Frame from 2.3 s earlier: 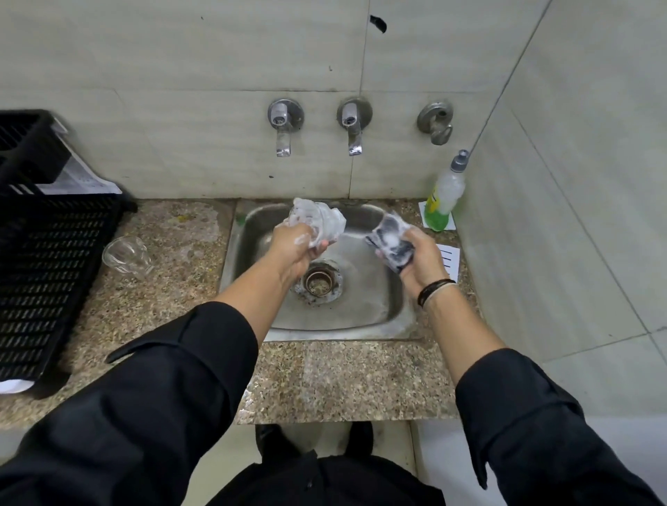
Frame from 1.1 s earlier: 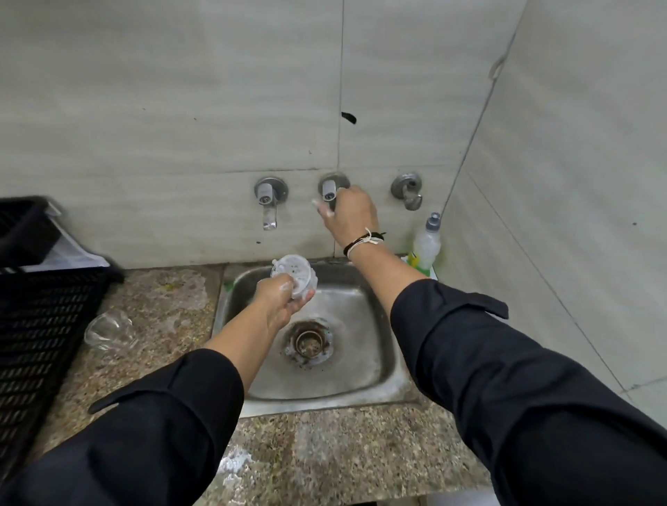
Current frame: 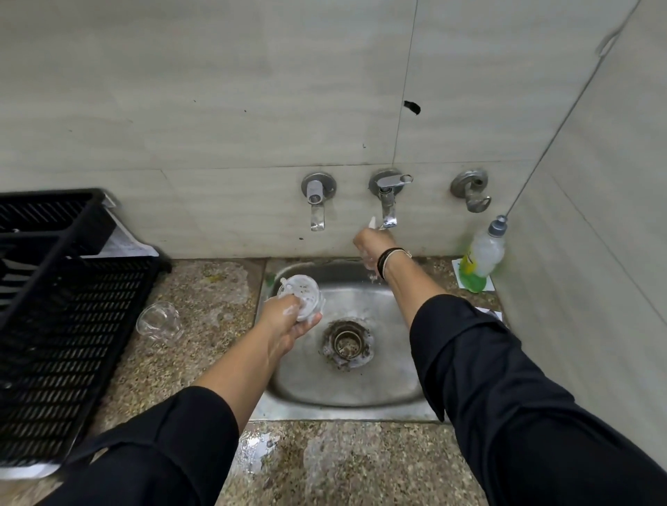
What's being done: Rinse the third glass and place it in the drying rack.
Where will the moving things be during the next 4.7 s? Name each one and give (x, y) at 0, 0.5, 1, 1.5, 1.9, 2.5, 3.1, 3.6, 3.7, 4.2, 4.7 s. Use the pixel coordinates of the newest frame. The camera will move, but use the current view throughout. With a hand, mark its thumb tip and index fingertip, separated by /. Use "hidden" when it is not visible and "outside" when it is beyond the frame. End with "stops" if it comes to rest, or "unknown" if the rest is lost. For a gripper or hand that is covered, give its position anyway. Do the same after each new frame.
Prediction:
small clear glass cup: (299, 296) (325, 289) (381, 253) (369, 242) (365, 236) (381, 258) (392, 247) (372, 257) (371, 256) (363, 259) (377, 246)
left hand: (307, 307)/(309, 294) (329, 301)/(327, 290) (375, 260)/(387, 256) (379, 222)/(380, 232) (363, 224)/(379, 230) (366, 237)/(373, 244) (386, 233)/(391, 235) (366, 241)/(375, 241) (360, 241)/(374, 241) (360, 247)/(372, 246) (369, 244)/(383, 242)
right hand: (361, 244)/(365, 239) (376, 248)/(381, 255) (366, 276)/(380, 250) (376, 269)/(376, 241) (366, 285)/(365, 236) (372, 236)/(375, 257) (388, 249)/(396, 238) (372, 241)/(377, 254) (369, 239)/(374, 253) (365, 269)/(363, 248) (381, 283)/(368, 258)

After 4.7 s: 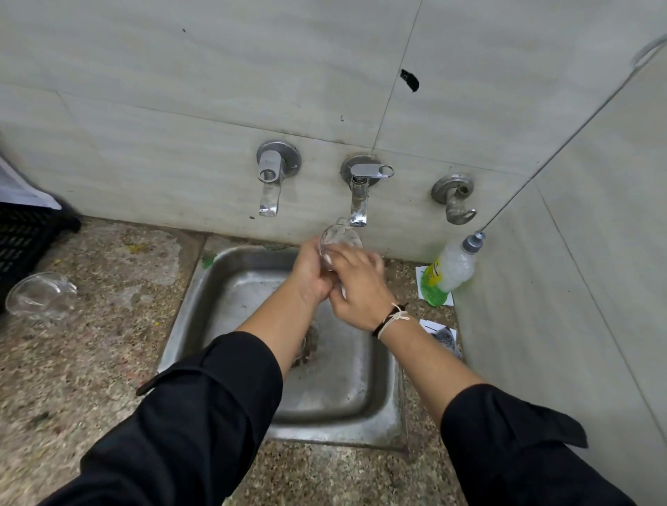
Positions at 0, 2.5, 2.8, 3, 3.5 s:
small clear glass cup: (340, 244) (343, 232) (342, 237) (349, 233) (354, 238)
right hand: (337, 289)/(327, 256) (323, 253)/(323, 260) (316, 257)/(324, 266) (329, 246)/(332, 254) (341, 272)/(338, 256)

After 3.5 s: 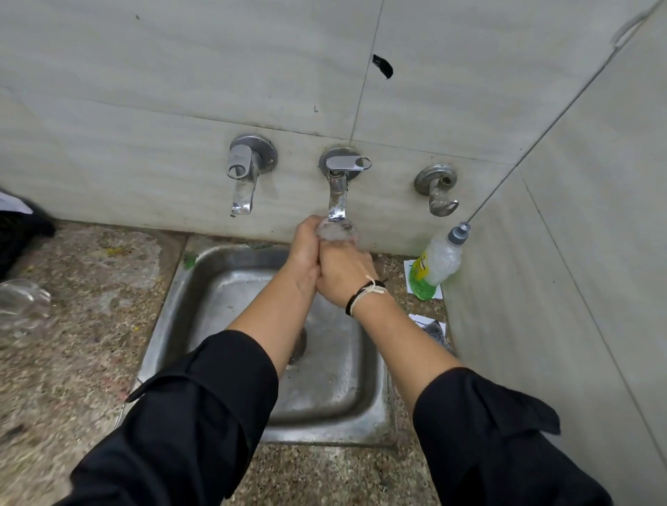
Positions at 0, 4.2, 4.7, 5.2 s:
small clear glass cup: (336, 234) (325, 261) (329, 254) (328, 237)
right hand: (322, 269)/(319, 253) (341, 255)/(323, 252) (349, 258)/(339, 256) (340, 238)/(328, 246)

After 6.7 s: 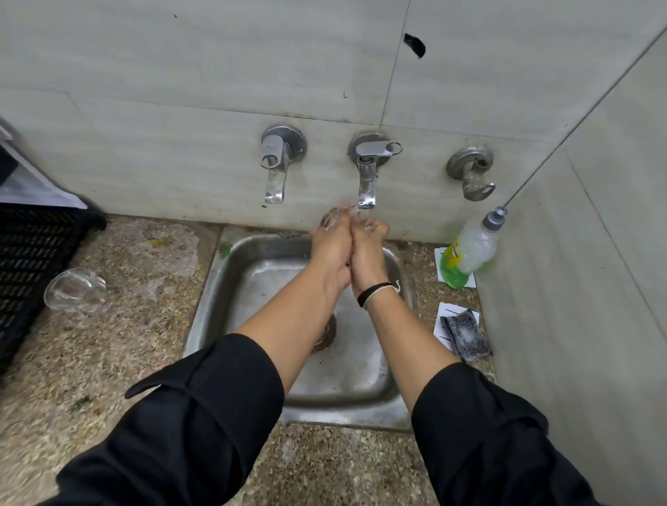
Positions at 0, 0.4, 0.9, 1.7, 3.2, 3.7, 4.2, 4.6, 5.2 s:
small clear glass cup: (346, 221) (330, 233) (332, 243) (336, 243) (327, 227) (345, 230) (363, 237) (362, 231) (356, 234)
left hand: (349, 209)/(349, 223) (327, 225)/(324, 230) (330, 220)/(339, 230) (321, 211)/(329, 226) (345, 212)/(326, 226) (333, 224)/(346, 236) (349, 210)/(342, 219) (354, 196)/(360, 226) (344, 212)/(351, 223)
right hand: (348, 220)/(360, 228) (349, 230)/(350, 237) (342, 238)/(339, 234) (344, 215)/(342, 231) (337, 240)/(334, 228) (341, 217)/(345, 210) (364, 221)/(352, 235) (373, 214)/(370, 214) (357, 224)/(362, 219)

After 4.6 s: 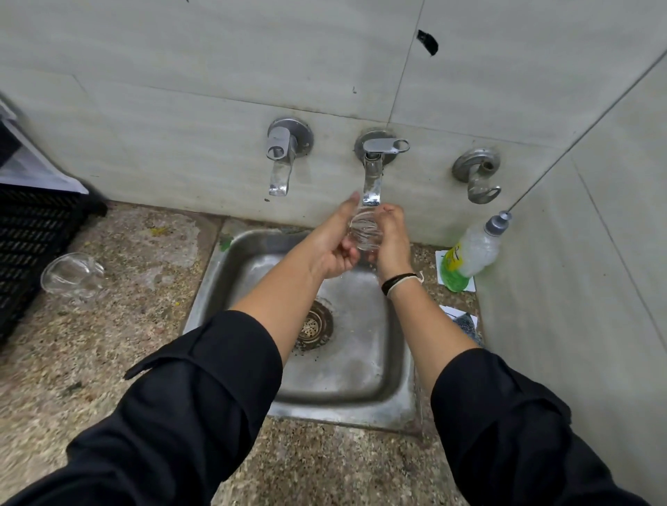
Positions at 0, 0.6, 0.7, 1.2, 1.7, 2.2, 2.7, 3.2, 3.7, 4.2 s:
small clear glass cup: (365, 228) (358, 231) (354, 227) (340, 225) (335, 232) (338, 232) (343, 231) (344, 225) (353, 238) (343, 239)
left hand: (358, 193)/(363, 224) (348, 208)/(354, 220) (346, 209)/(354, 214) (341, 212)/(349, 220) (345, 214)/(349, 218) (331, 223)/(332, 221) (343, 222)/(347, 220) (344, 211)/(352, 217) (346, 221)/(354, 224) (346, 198)/(362, 218)
right hand: (376, 212)/(373, 211) (360, 221)/(365, 217) (339, 236)/(354, 219) (333, 250)/(347, 222) (353, 211)/(350, 230) (332, 230)/(327, 218) (354, 225)/(362, 221) (353, 260)/(337, 242) (354, 265)/(337, 257) (344, 240)/(340, 239)

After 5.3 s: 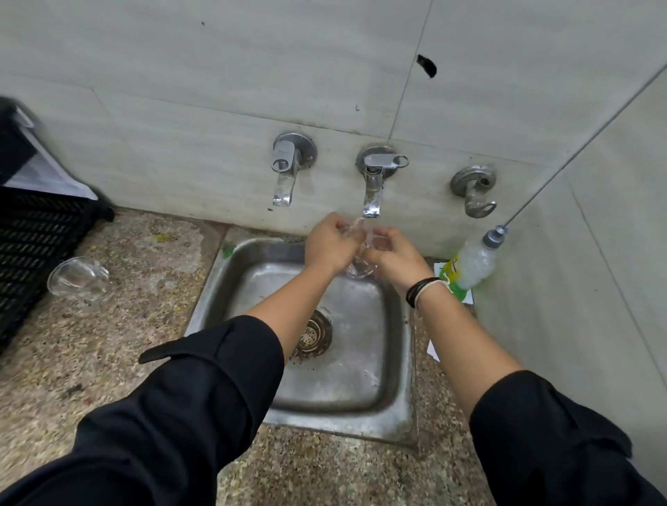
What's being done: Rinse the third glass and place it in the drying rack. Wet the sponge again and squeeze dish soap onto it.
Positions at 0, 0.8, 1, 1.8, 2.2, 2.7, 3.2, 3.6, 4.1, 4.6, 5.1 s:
small clear glass cup: (359, 252) (340, 241) (333, 243) (372, 244) (375, 239) (222, 259) outside outside outside outside hidden
chrome tap lever handle: (386, 161) (371, 169) stops
left hand: (362, 226)/(349, 233) (337, 208)/(320, 220) (333, 207)/(318, 224) (360, 223)/(365, 223) (351, 244)/(350, 217) (47, 228)/(50, 203) outside outside outside outside outside
right hand: (354, 252)/(370, 229) (361, 197)/(382, 184) (358, 248)/(369, 244) (346, 252)/(358, 244) (396, 248)/(408, 219) (227, 267)/(264, 234) outside outside outside outside outside

